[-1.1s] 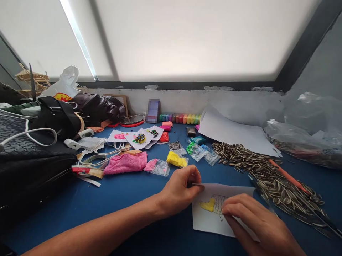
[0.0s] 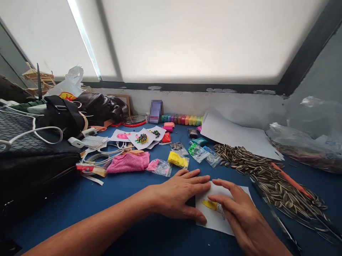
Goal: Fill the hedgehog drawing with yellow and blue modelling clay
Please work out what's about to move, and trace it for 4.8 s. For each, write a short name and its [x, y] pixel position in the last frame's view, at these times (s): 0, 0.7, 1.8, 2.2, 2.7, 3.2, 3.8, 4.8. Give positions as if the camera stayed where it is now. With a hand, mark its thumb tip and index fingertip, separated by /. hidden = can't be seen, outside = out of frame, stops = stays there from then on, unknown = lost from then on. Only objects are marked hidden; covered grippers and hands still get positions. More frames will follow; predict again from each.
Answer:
right hand: [224, 205]/[208, 198] [218, 208]/[204, 204] [225, 208]/[208, 200] [237, 222]/[218, 210] [231, 224]/[215, 212] [232, 218]/[216, 208] [231, 217]/[215, 200] [238, 200]/[226, 179]

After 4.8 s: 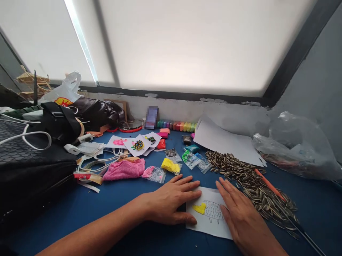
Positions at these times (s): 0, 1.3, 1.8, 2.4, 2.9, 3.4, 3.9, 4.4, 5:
white paper with hedgehog drawing and yellow clay head: [212, 212] [218, 214] [219, 208] [215, 212] [215, 212] [212, 211] stops
small bag of yellow clay: [171, 166] [171, 166] [171, 166] [171, 166] [171, 166] [171, 166] [174, 162] [178, 158] [182, 163]
left hand: [197, 225]/[205, 193] [197, 182]/[202, 184] [192, 182]/[194, 185] [193, 171]/[199, 173] [197, 176]/[201, 176] [191, 176]/[197, 165] [180, 166]/[186, 163] [176, 162]/[182, 155] [182, 169]/[186, 158]
right hand: [222, 203]/[213, 184] [239, 189]/[240, 196] [246, 205]/[258, 221] [246, 200]/[254, 217] [247, 199]/[253, 214] [227, 203]/[216, 194] [225, 206]/[212, 194] stops

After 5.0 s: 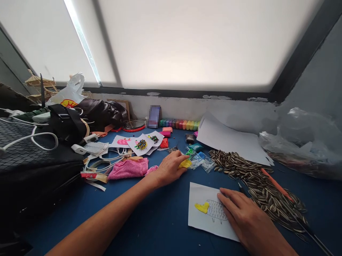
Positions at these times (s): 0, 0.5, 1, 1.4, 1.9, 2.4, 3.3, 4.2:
small bag of yellow clay: [185, 163] [187, 164] [186, 164] [187, 163] [176, 158] stops
small clear zip bag for blue clay: [206, 162] [206, 162] [206, 162] [206, 162] [210, 164] [206, 149] [215, 176] [217, 180]
lump of blue modelling clay: [203, 156] [203, 156] [203, 156] [203, 156] hidden hidden [207, 181] [207, 179]
left hand: [185, 169]/[190, 158] [186, 167]/[191, 163] [184, 166]/[187, 165] [181, 163]/[186, 164] [197, 168]/[209, 162] [205, 151]/[209, 153] [211, 179]/[218, 178] [220, 182]/[219, 174]
right hand: [229, 206]/[216, 194] [231, 206]/[217, 194] [230, 206]/[217, 194] [232, 207]/[216, 194] [233, 207]/[217, 195] [233, 205]/[217, 195] [229, 169]/[220, 177] [224, 178]/[226, 189]

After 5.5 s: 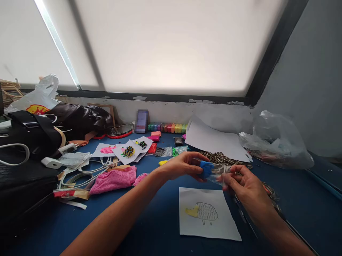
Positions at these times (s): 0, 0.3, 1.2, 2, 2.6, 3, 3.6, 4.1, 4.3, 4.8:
left hand: [208, 172]/[211, 163] [209, 170]/[213, 160] [210, 168]/[211, 164] [210, 167]/[205, 165] [200, 158]/[197, 162] [202, 157]/[199, 162] [203, 157]/[201, 163] [205, 157]/[202, 162] [206, 158]/[201, 163] [208, 159]/[201, 164]
right hand: [221, 171]/[226, 175] [220, 173]/[221, 176] [215, 176]/[211, 173] [216, 174]/[211, 168] [212, 176]/[210, 169] [213, 176]/[210, 170] [215, 174]/[213, 168] [215, 174]/[213, 166] [214, 175]/[212, 167] [212, 176]/[209, 167]

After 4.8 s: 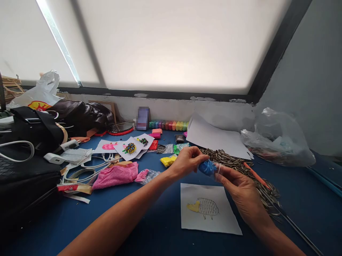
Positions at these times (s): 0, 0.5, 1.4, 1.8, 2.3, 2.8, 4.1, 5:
small clear zip bag for blue clay: [211, 169] [215, 166] [215, 167] [216, 168] [214, 169] [214, 173] [216, 173] [214, 170]
lump of blue modelling clay: [207, 168] [213, 165] [213, 166] [214, 167] [213, 168] [212, 173] [216, 173] [213, 170]
left hand: [210, 156]/[202, 160] [214, 166]/[207, 160] [215, 164]/[211, 160] [218, 165]/[209, 164] [215, 161]/[208, 164] [212, 166]/[211, 165] [211, 174]/[211, 176] [209, 164]/[209, 165]
right hand: [214, 172]/[210, 164] [217, 171]/[213, 162] [217, 174]/[214, 166] [216, 175]/[213, 166] [218, 174]/[213, 163] [214, 175]/[210, 170] [214, 177]/[209, 172] [215, 175]/[214, 171]

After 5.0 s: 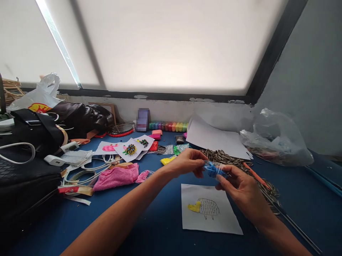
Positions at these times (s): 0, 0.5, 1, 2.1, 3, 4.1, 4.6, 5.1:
small clear zip bag for blue clay: [214, 170] [213, 170] [211, 167] [200, 167] [193, 178] [169, 166] stops
lump of blue modelling clay: [213, 170] [213, 170] [215, 168] [220, 170] [211, 175] [203, 178] [205, 183] [206, 192]
left hand: [209, 164]/[209, 165] [216, 162]/[209, 163] [214, 158]/[205, 163] [198, 159]/[196, 161] [193, 171]/[196, 165] [212, 184]/[210, 178] [211, 185]/[211, 180] [211, 185]/[207, 193]
right hand: [215, 175]/[214, 171] [215, 175]/[212, 171] [217, 172]/[212, 164] [223, 169]/[215, 166] [212, 180]/[208, 176] [205, 187]/[201, 171] [205, 190]/[201, 180] [205, 193]/[198, 186]

